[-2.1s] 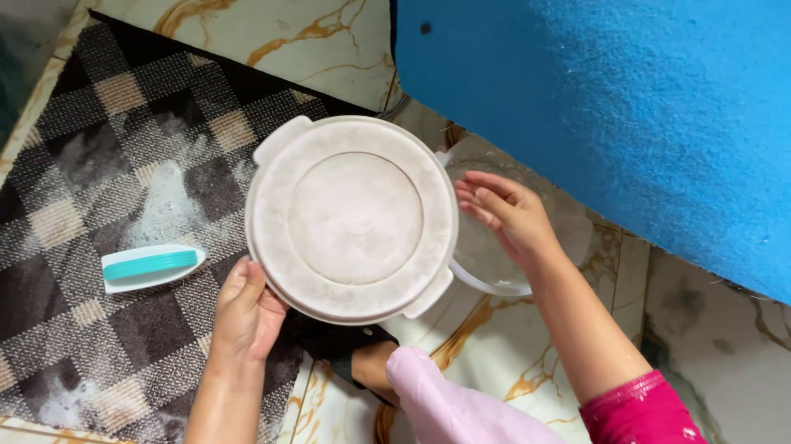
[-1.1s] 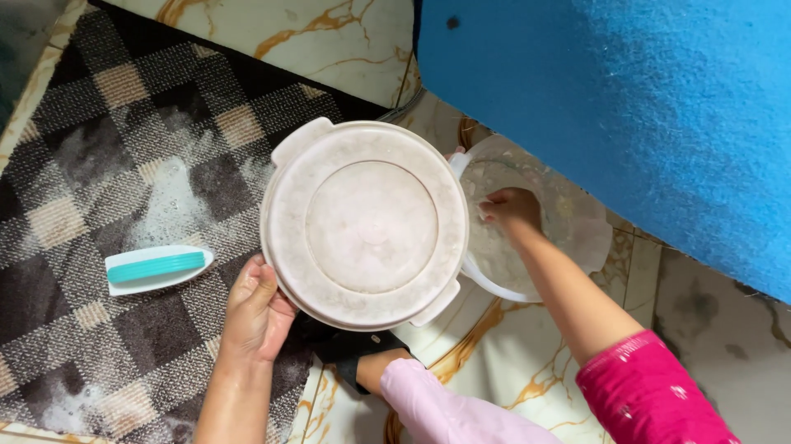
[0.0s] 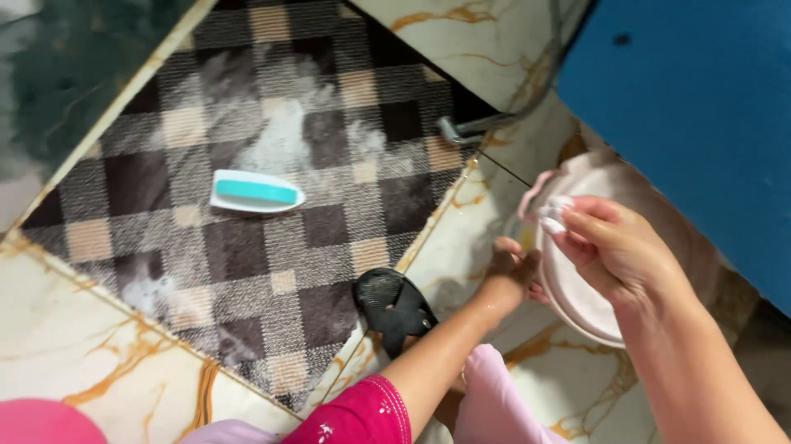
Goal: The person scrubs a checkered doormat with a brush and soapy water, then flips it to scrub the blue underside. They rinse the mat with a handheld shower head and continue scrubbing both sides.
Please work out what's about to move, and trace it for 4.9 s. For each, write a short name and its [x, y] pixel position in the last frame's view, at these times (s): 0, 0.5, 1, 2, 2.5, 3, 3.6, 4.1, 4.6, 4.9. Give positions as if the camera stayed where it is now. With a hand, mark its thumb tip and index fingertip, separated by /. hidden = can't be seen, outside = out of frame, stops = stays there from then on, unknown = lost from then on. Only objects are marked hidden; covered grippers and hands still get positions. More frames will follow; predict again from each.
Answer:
pale pink round bucket lid: [630, 253] [610, 240] stops
white and teal scrub brush: [256, 191] [256, 191] [267, 202] [228, 238] stops
chrome handheld shower head with hose: [467, 127] [467, 127] [467, 127] [475, 145] [482, 195] [471, 207] stops
left hand: [538, 251]/[520, 250] [291, 265]/[288, 266] [268, 206]/[271, 189] [492, 158]/[482, 147] [515, 220]/[490, 198] [500, 225]/[474, 205] [503, 223]/[472, 203] [502, 224]/[469, 202] [499, 223]/[465, 201] [496, 221]/[465, 200]
right hand: [568, 209]/[564, 207] [334, 115]/[324, 104] [350, 152]/[340, 133] [405, 221]/[405, 224] [397, 219]/[385, 216] [390, 210]/[380, 206] [395, 208]/[387, 208] [398, 185]/[403, 207] [410, 177]/[417, 204] [385, 198]/[381, 206]

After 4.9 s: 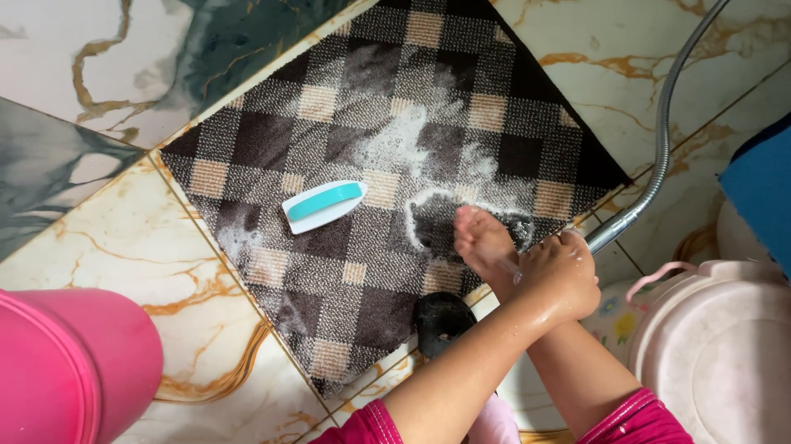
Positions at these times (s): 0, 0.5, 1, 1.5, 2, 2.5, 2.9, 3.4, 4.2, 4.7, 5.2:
white and teal scrub brush: [324, 205] [324, 205] [324, 205] [324, 205] [324, 205] [324, 205] [324, 205] [324, 205] [313, 222] [355, 139] [337, 175]
chrome handheld shower head with hose: [570, 255] [565, 251] [562, 246] [557, 246] [556, 248] [561, 241] [594, 210] [594, 157] stops
left hand: [590, 279]/[562, 245] [573, 271]/[563, 244] [569, 268]/[560, 242] [563, 269]/[553, 245] [564, 266]/[554, 245] [570, 257]/[568, 239] [590, 231]/[606, 206] [579, 177]/[600, 163] [293, 268]/[267, 238] [296, 274]/[267, 243] [297, 247]/[260, 217]
right hand: [472, 212]/[467, 218] [477, 210]/[468, 214] [470, 199]/[450, 194] [465, 195]/[443, 189] [468, 193]/[448, 187] [491, 181]/[470, 168] [493, 234]/[480, 229] [504, 261]/[491, 262] [351, 239]/[302, 213] [382, 177]/[373, 128] [370, 212]/[357, 178]

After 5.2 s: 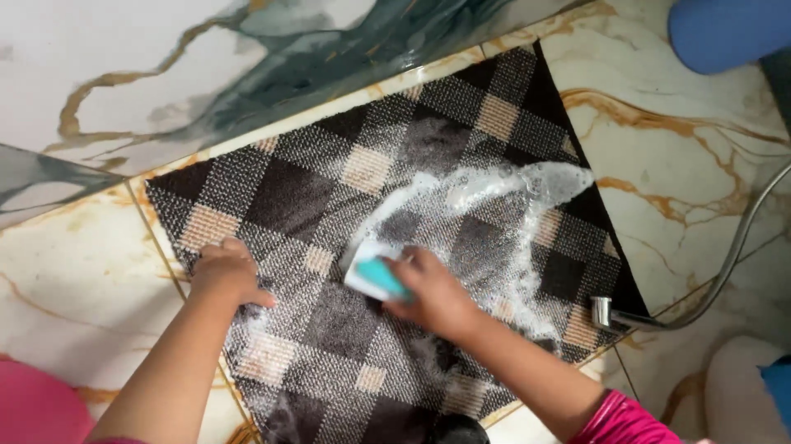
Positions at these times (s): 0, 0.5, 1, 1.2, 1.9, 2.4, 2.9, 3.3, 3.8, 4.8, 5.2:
white and teal scrub brush: [381, 275] [402, 207] [460, 176] [537, 101] [509, 140] [543, 153] [514, 177] [456, 147] [454, 179] [404, 216] [289, 238]
left hand: [273, 309]/[230, 256] [274, 314]/[229, 263] [279, 309]/[233, 259] [280, 311]/[234, 256] [283, 307]/[242, 260] [287, 305]/[238, 260] [285, 308]/[236, 261] [285, 305]/[236, 260] [282, 302]/[232, 253] [289, 321]/[238, 285] [283, 329]/[233, 289]
right hand: [389, 306]/[386, 265] [414, 242]/[418, 193] [460, 211]/[478, 164] [520, 118]/[556, 94] [513, 163]/[536, 124] [525, 184]/[561, 149] [504, 210]/[529, 171] [452, 181]/[483, 133] [460, 205]/[481, 156] [411, 214]/[423, 181] [324, 261]/[319, 208]

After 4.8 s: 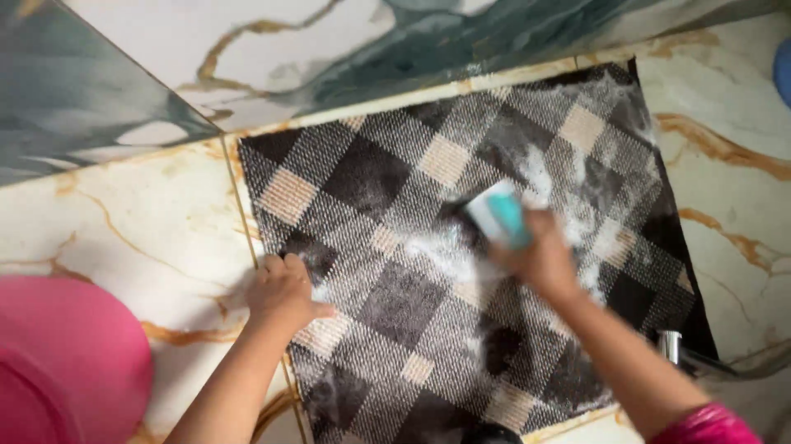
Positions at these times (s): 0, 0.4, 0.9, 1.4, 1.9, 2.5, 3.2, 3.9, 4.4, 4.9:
white and teal scrub brush: [502, 218] [385, 218] [380, 255] [517, 247] [490, 313] [431, 388] [392, 422] [483, 350] [457, 317] [490, 299]
left hand: [335, 303]/[292, 258] [330, 311]/[287, 261] [332, 312]/[291, 254] [336, 315]/[291, 251] [335, 311]/[288, 248] [331, 314]/[284, 248] [315, 302]/[282, 292] [261, 383]/[261, 379] [271, 397]/[273, 384] outside
right hand: [488, 220]/[501, 189] [388, 250]/[395, 196] [384, 288]/[382, 238] [499, 263]/[532, 239] [507, 322]/[506, 321] [413, 406]/[444, 372] [407, 433]/[414, 425] [464, 372]/[492, 360] [425, 340]/[453, 312] [462, 306]/[490, 297]

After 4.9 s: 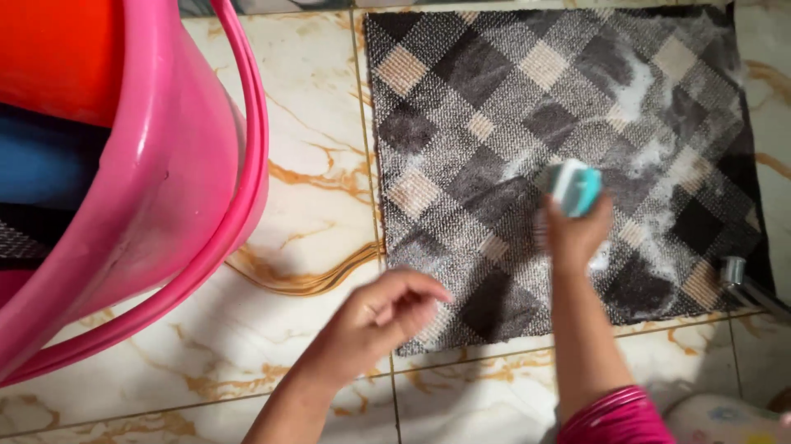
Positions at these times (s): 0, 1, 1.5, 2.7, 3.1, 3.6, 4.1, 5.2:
white and teal scrub brush: [575, 190] [458, 216] [452, 214] [463, 203] [420, 149] [411, 68] [490, 216] [469, 76]
left hand: [424, 299]/[436, 286] [385, 258]/[395, 265] [430, 251]/[414, 220] [445, 278]/[428, 230] [445, 280]/[429, 232] [448, 279]/[434, 235] [447, 276]/[431, 230] [440, 180]/[428, 135]
right hand: [547, 196]/[574, 190] [458, 237]/[471, 211] [457, 229]/[469, 194] [451, 222]/[478, 181] [408, 177]/[432, 133] [402, 96]/[426, 56] [477, 232]/[505, 196] [465, 97]/[492, 58]

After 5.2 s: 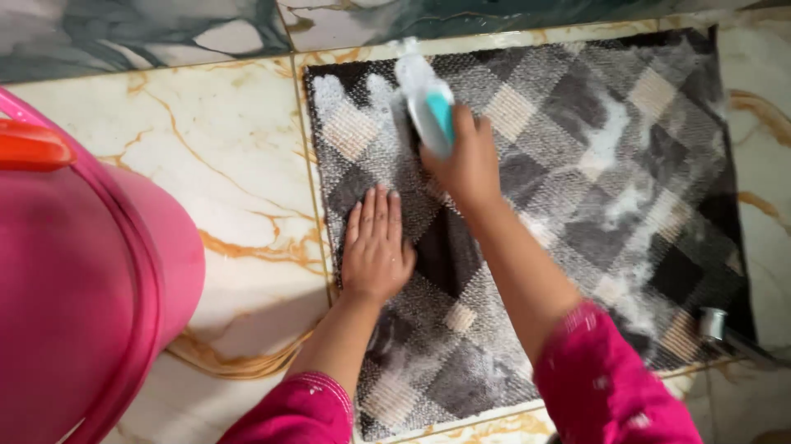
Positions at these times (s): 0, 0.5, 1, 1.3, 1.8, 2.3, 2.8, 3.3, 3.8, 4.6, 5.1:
white and teal scrub brush: [434, 120] [488, 200] [526, 306] [515, 208] [495, 312] [528, 311] [535, 312] [535, 312] [533, 311] [659, 317] [659, 324]
chrome handheld shower head with hose: [728, 334] [728, 334] [728, 334] [728, 334] [728, 334] [728, 334] [746, 320] outside stops
left hand: [403, 240]/[389, 192] [405, 237]/[389, 189] [403, 238]/[387, 192] [404, 240]/[389, 192] [402, 242]/[389, 193] [406, 242]/[394, 195] [409, 238]/[399, 192] [408, 237]/[398, 191] [407, 243]/[396, 198] [472, 263]/[461, 221] [534, 269]/[537, 223]
right hand: [427, 151]/[455, 109] [479, 229]/[506, 192] [510, 325]/[550, 294] [507, 233]/[540, 199] [491, 342]/[513, 301] [516, 335]/[550, 299] [694, 308]/[737, 309] [760, 298]/outside [531, 344]/[572, 301] [638, 328]/[690, 326] [642, 328]/[687, 331]

